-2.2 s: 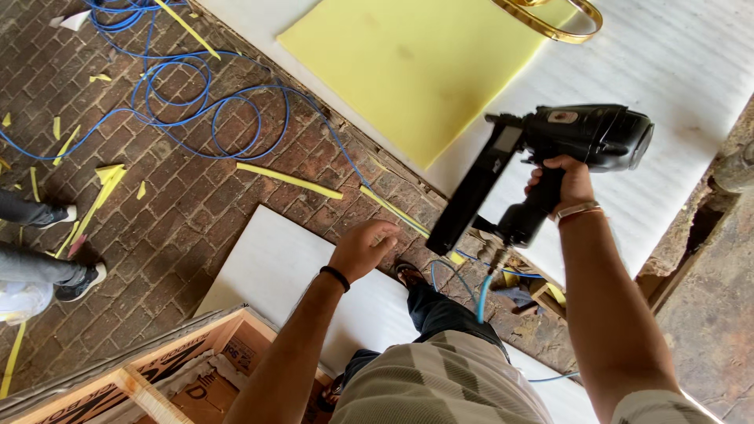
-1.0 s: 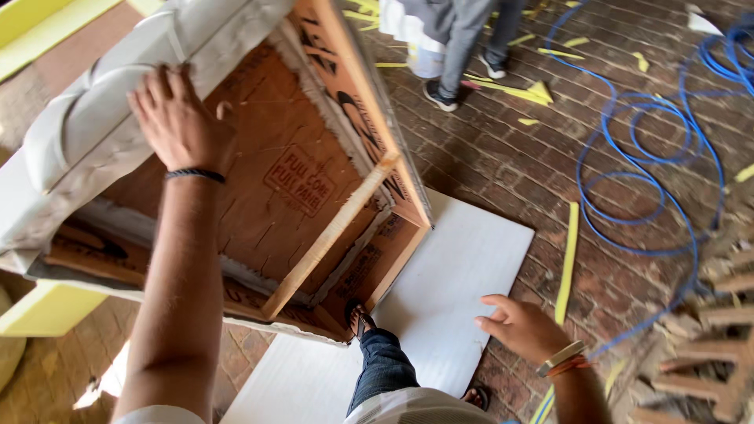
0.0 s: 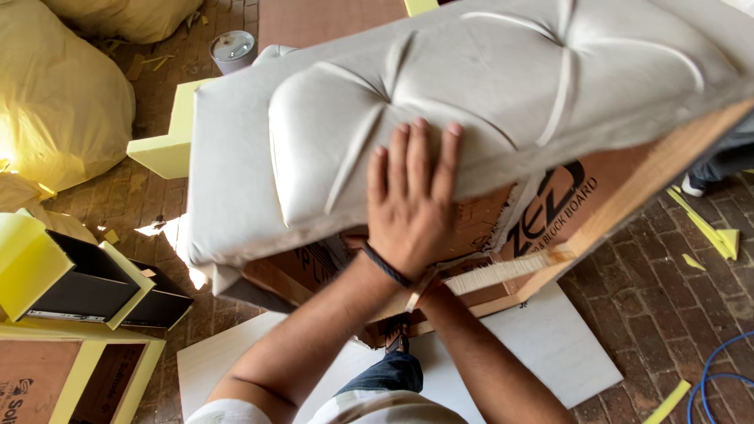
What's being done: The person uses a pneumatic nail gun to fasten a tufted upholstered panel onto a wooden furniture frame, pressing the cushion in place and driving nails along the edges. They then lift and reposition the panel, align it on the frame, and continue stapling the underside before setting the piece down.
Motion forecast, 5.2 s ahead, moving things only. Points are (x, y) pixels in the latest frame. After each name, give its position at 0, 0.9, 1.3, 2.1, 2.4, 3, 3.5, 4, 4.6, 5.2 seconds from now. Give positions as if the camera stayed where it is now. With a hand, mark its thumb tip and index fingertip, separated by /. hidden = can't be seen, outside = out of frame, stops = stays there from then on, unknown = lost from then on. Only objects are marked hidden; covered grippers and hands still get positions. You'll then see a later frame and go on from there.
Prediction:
white upholstered wooden furniture frame: (436, 171) (441, 200) (423, 202) (425, 257) (384, 343) (461, 313) (436, 304) (417, 319) (423, 309) (415, 311)
left hand: (432, 186)/(446, 128) (296, 274)/(313, 267) (302, 113)/(342, 127) (329, 182)/(353, 182) (306, 177)/(344, 188) (394, 264)/(414, 228) (347, 292)/(348, 279) (391, 269)/(390, 261) (389, 265)/(376, 259) (378, 399)/(406, 345)
right hand: (367, 255)/(358, 244) (336, 257)/(353, 238) (374, 307)/(401, 283) (383, 417)/(430, 405) outside outside (398, 414)/(411, 406) (428, 376)/(418, 398) (433, 355)/(430, 392) (434, 356)/(454, 352)

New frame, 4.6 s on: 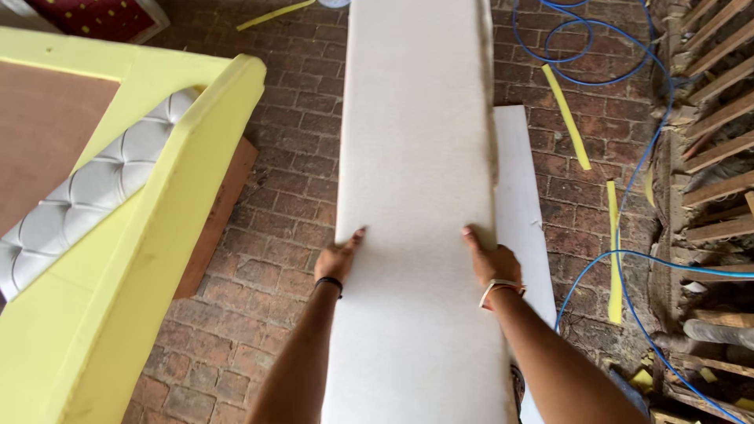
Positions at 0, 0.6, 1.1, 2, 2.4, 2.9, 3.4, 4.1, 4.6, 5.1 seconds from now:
white upholstered wooden furniture frame: (418, 218) (415, 220) (357, 233) (361, 233) (376, 216) (383, 190) (420, 193) (429, 203) stops
left hand: (358, 231)/(343, 245) (480, 299)/(444, 249) (385, 276)/(346, 252) (406, 283)/(377, 249) (409, 344)/(375, 306) (409, 363)/(414, 342) (335, 363)/(322, 335) (349, 390)/(360, 385) (184, 206)/(185, 207) (143, 209)/(152, 213)
right hand: (464, 227)/(489, 251) (465, 227)/(471, 206) (418, 297)/(414, 282) (418, 326)/(412, 308) (375, 351)/(368, 329) (355, 342)/(350, 308) (390, 339)/(398, 300) (312, 300)/(322, 278) (291, 247)/(308, 235) (289, 226)/(306, 215)

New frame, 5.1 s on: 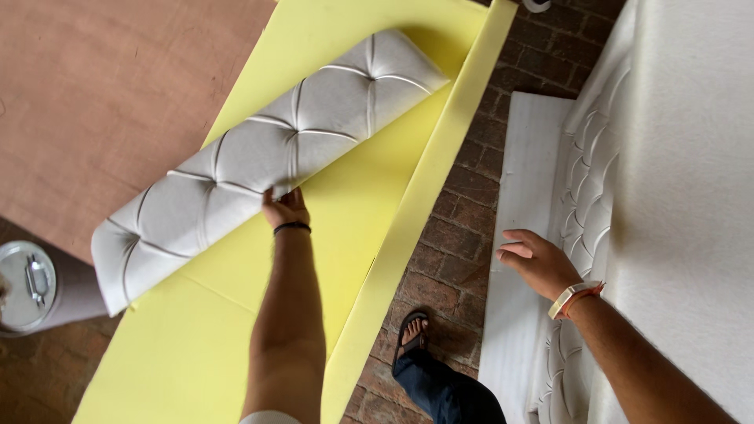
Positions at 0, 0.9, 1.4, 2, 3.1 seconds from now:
long white tufted panel: (262, 165) (718, 291) outside outside outside
left hand: (267, 183)/(273, 188) (608, 268)/(612, 262) (613, 310)/(585, 277) (614, 344)/(530, 320) (665, 367)/(596, 365)
right hand: (500, 254)/(505, 234) (667, 380)/(716, 353) (706, 401)/(739, 374) (751, 407)/outside (718, 320)/outside

